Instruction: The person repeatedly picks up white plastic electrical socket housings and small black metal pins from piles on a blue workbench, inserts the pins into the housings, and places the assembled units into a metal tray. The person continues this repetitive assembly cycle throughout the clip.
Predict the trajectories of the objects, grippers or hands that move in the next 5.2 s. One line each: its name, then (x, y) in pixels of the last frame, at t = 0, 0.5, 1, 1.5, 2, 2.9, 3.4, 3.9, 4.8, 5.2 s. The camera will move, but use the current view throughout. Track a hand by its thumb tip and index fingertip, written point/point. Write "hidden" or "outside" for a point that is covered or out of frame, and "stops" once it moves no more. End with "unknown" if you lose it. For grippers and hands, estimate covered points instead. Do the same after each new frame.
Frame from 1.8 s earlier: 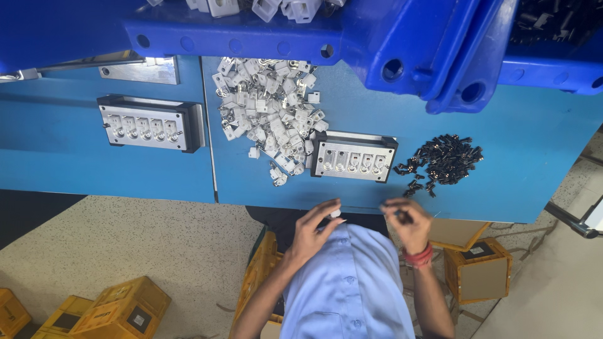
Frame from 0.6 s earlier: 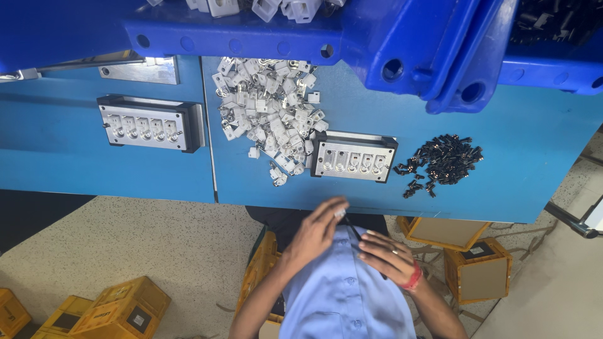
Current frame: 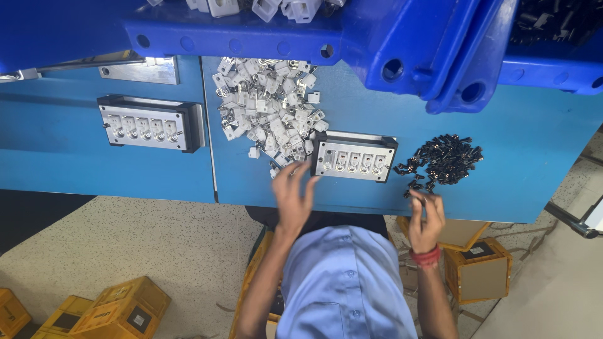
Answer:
metal five-slot tray: (353, 161) (353, 161) (353, 161) (353, 161) (353, 161) (353, 161) (353, 161) (354, 161) (91, 142) (92, 143)
black tweezers: (422, 209) (414, 179) (369, 236) hidden hidden (357, 244) (385, 241) (404, 233) (413, 232) (432, 214)
white socket housing: (282, 180) (284, 181) (313, 201) (343, 223) (336, 213) (337, 220) (330, 160) (329, 159) hidden hidden
small black pin: hidden (396, 175) (349, 220) (345, 228) hidden hidden hidden hidden hidden hidden
left hand: (317, 178)/(306, 162) (283, 187)/(276, 179) (317, 207)/(310, 204) (345, 227)/(350, 209) (339, 217)/(341, 202) (337, 225)/(343, 211) (333, 171)/(330, 152) (363, 175)/(360, 170) (93, 153)/(102, 144) (92, 157)/(121, 152)
right hand: (414, 200)/(413, 193) (396, 179)/(398, 173) (349, 227)/(358, 223) (352, 233)/(352, 229) (367, 237)/(359, 231) (358, 252)/(352, 243) (375, 245)/(378, 241) (399, 234)/(404, 233) (406, 229)/(413, 228) (425, 209)/(423, 203)

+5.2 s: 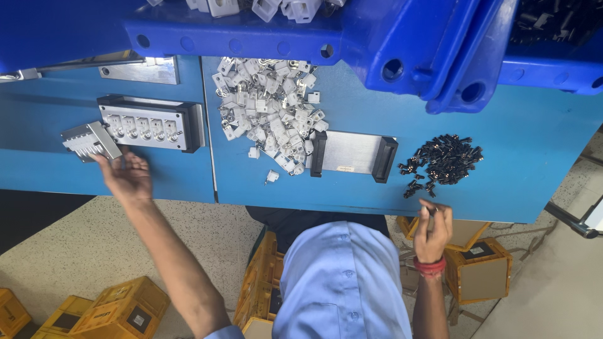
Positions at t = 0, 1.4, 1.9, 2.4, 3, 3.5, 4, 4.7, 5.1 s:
black tweezers: (431, 215) (382, 228) (377, 217) (367, 240) (409, 178) (382, 227) (375, 232) (364, 240) (417, 199)
white socket housing: (272, 176) (338, 214) (348, 219) (345, 216) (335, 187) stops
white socket housing: hidden (289, 166) (289, 166) (289, 166) (289, 166) (315, 198) (347, 222) (346, 222) (338, 209)
small black pin: hidden (366, 229) (350, 219) (348, 215) hidden hidden hidden hidden hidden
small black pin: hidden hidden hidden hidden (399, 169) (364, 224) (354, 219) hidden hidden
left hand: (91, 157)/(121, 152) (341, 221)/(343, 203) (348, 225)/(356, 208) (349, 226)/(355, 208) (322, 199)/(319, 187) (319, 201)/(311, 201) (350, 227)/(353, 211) (351, 230)/(355, 214) (315, 196)/(314, 184)
right hand: (424, 209)/(422, 203) (366, 231)/(367, 221) (371, 223)/(370, 216) (364, 247)/(360, 238) (396, 174)/(408, 164) (364, 229)/(365, 220) (367, 221)/(364, 216) (364, 254)/(363, 244) (408, 189)/(410, 182)

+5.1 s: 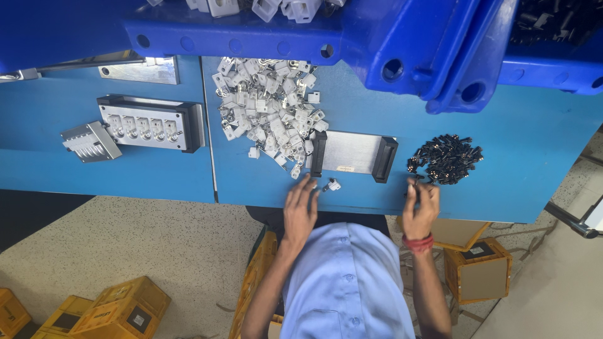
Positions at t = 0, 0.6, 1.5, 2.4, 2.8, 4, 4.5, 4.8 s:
black tweezers: (417, 198) (388, 196) hidden hidden (422, 180) hidden hidden (418, 178)
white socket housing: (340, 208) (329, 186) stops
white socket housing: (296, 172) (297, 179) (341, 222) (314, 195) (322, 191) stops
white socket housing: (280, 160) (280, 160) (280, 160) (280, 160) (280, 160) (345, 217) (326, 208) (313, 189)
small black pin: (413, 180) (371, 187) (352, 218) hidden hidden hidden hidden hidden
small black pin: hidden hidden hidden hidden (407, 169) (348, 218) hidden hidden
left hand: (315, 194)/(314, 183) (297, 186)/(295, 175) (350, 227)/(351, 211) (315, 203)/(318, 189) (294, 176)/(282, 168) (344, 224)/(352, 206) (326, 215)/(333, 203) (318, 200)/(315, 188)
right hand: (408, 188)/(411, 181) (372, 189)/(385, 185) (363, 223)/(363, 216) (390, 211)/(387, 206) (410, 175)/(408, 169) (371, 255)/(370, 248) (380, 232)/(376, 227) (409, 170)/(415, 159)

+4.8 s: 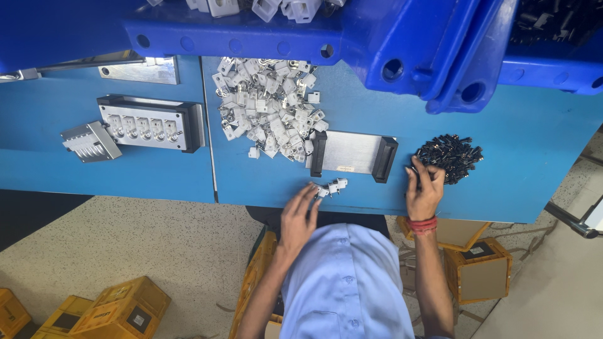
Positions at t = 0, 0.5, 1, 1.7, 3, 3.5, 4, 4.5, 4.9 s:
black tweezers: (418, 179) (399, 204) hidden hidden hidden hidden (373, 258) (366, 248) (359, 240)
white socket housing: (254, 153) (255, 153) (279, 194) (344, 222) (311, 189) stops
white socket housing: hidden hidden hidden hidden hidden (298, 158) (330, 217) (339, 218) (341, 220)
small black pin: (412, 165) (384, 192) (368, 204) (351, 222) hidden hidden hidden hidden hidden
small black pin: hidden hidden hidden hidden hidden (411, 167) (350, 239) (342, 218) hidden
left hand: (318, 201)/(315, 188) (266, 162)/(261, 153) (289, 194)/(273, 190) (350, 240)/(352, 213) (309, 196)/(313, 184) (302, 174)/(297, 161) (331, 222)/(333, 210) (340, 221)/(346, 206) (343, 225)/(348, 209)
right hand: (409, 171)/(415, 160) (386, 192)/(389, 187) (371, 209)/(370, 202) (350, 227)/(356, 219) (397, 208)/(393, 207) (412, 172)/(417, 167) (357, 247)/(356, 240) (366, 232)/(365, 226) (360, 258)/(357, 249)

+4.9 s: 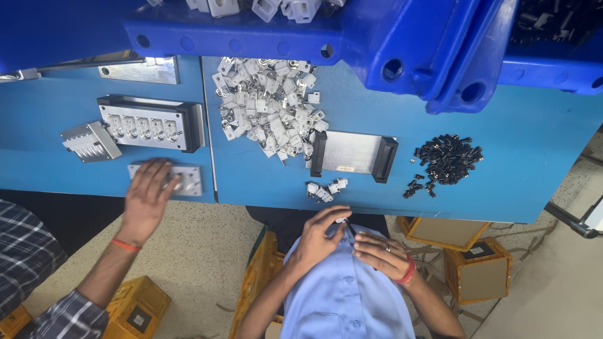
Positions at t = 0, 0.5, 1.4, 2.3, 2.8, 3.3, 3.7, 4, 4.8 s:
black tweezers: (360, 241) (427, 177) (397, 195) (376, 223) (363, 241) (425, 188) (380, 221) (374, 220) hidden
white socket housing: (341, 220) (336, 208) (326, 181) stops
white socket housing: hidden hidden (294, 158) (337, 217) (344, 223) (312, 180) stops
white socket housing: hidden hidden hidden (287, 164) (287, 164) (287, 164) (289, 165) (290, 166) (323, 206)
small black pin: hidden (418, 162) (378, 183) (341, 217) hidden hidden hidden hidden hidden
small black pin: hidden hidden hidden hidden hidden (413, 176) (363, 220) (356, 220) (353, 223)
left hand: (343, 225)/(349, 209) (328, 197)/(333, 184) (291, 161)/(282, 156) (339, 220)/(344, 208) (345, 233)/(350, 217) (311, 193)/(309, 180) (285, 171)/(290, 152) (288, 174)/(285, 158) (316, 211)/(320, 194)
right hand: (360, 259)/(357, 249) (418, 167)/(425, 157) (379, 188)/(389, 180) (364, 231)/(362, 225) (365, 254)/(362, 248) (411, 178)/(422, 173) (365, 222)/(365, 214) (356, 224)/(357, 215) (356, 226)/(352, 218)

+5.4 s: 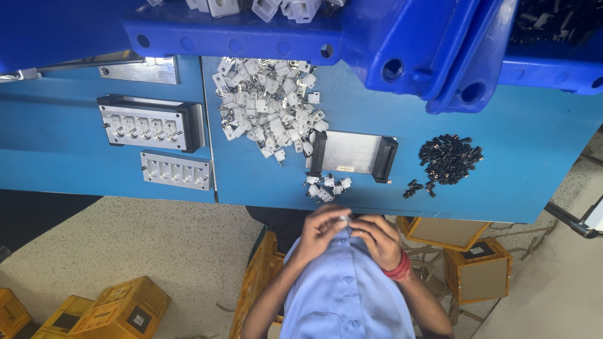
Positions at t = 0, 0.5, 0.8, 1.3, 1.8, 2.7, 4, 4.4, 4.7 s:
black tweezers: hidden hidden (363, 242) (418, 205) hidden hidden (427, 226) (424, 205) hidden
white socket housing: (344, 219) (343, 220) (343, 221) (300, 189) (309, 185) stops
white socket housing: (280, 155) (280, 155) (280, 155) (280, 155) (280, 155) (343, 222) hidden (304, 175) (304, 175)
white socket housing: hidden (307, 148) (307, 148) (307, 148) (307, 148) (307, 148) (307, 148) (312, 190) (346, 220)
small black pin: hidden hidden hidden hidden (411, 186) (351, 218) hidden hidden hidden
small black pin: hidden hidden hidden hidden hidden (407, 195) (407, 195) (403, 196) (383, 228)
left hand: (342, 222)/(347, 209) (349, 225)/(351, 208) (347, 227)/(352, 210) (300, 195)/(300, 182) (285, 166)/(272, 160) (343, 226)/(349, 211) (305, 162)/(300, 146) (314, 193)/(310, 182) (346, 224)/(351, 212)
right hand: (352, 233)/(353, 224) (371, 239)/(366, 234) (364, 258)/(360, 248) (409, 199)/(413, 189) (412, 186)/(416, 180) (360, 221)/(357, 216) (420, 214)/(416, 208) (401, 203)/(408, 194) (384, 234)/(387, 224)

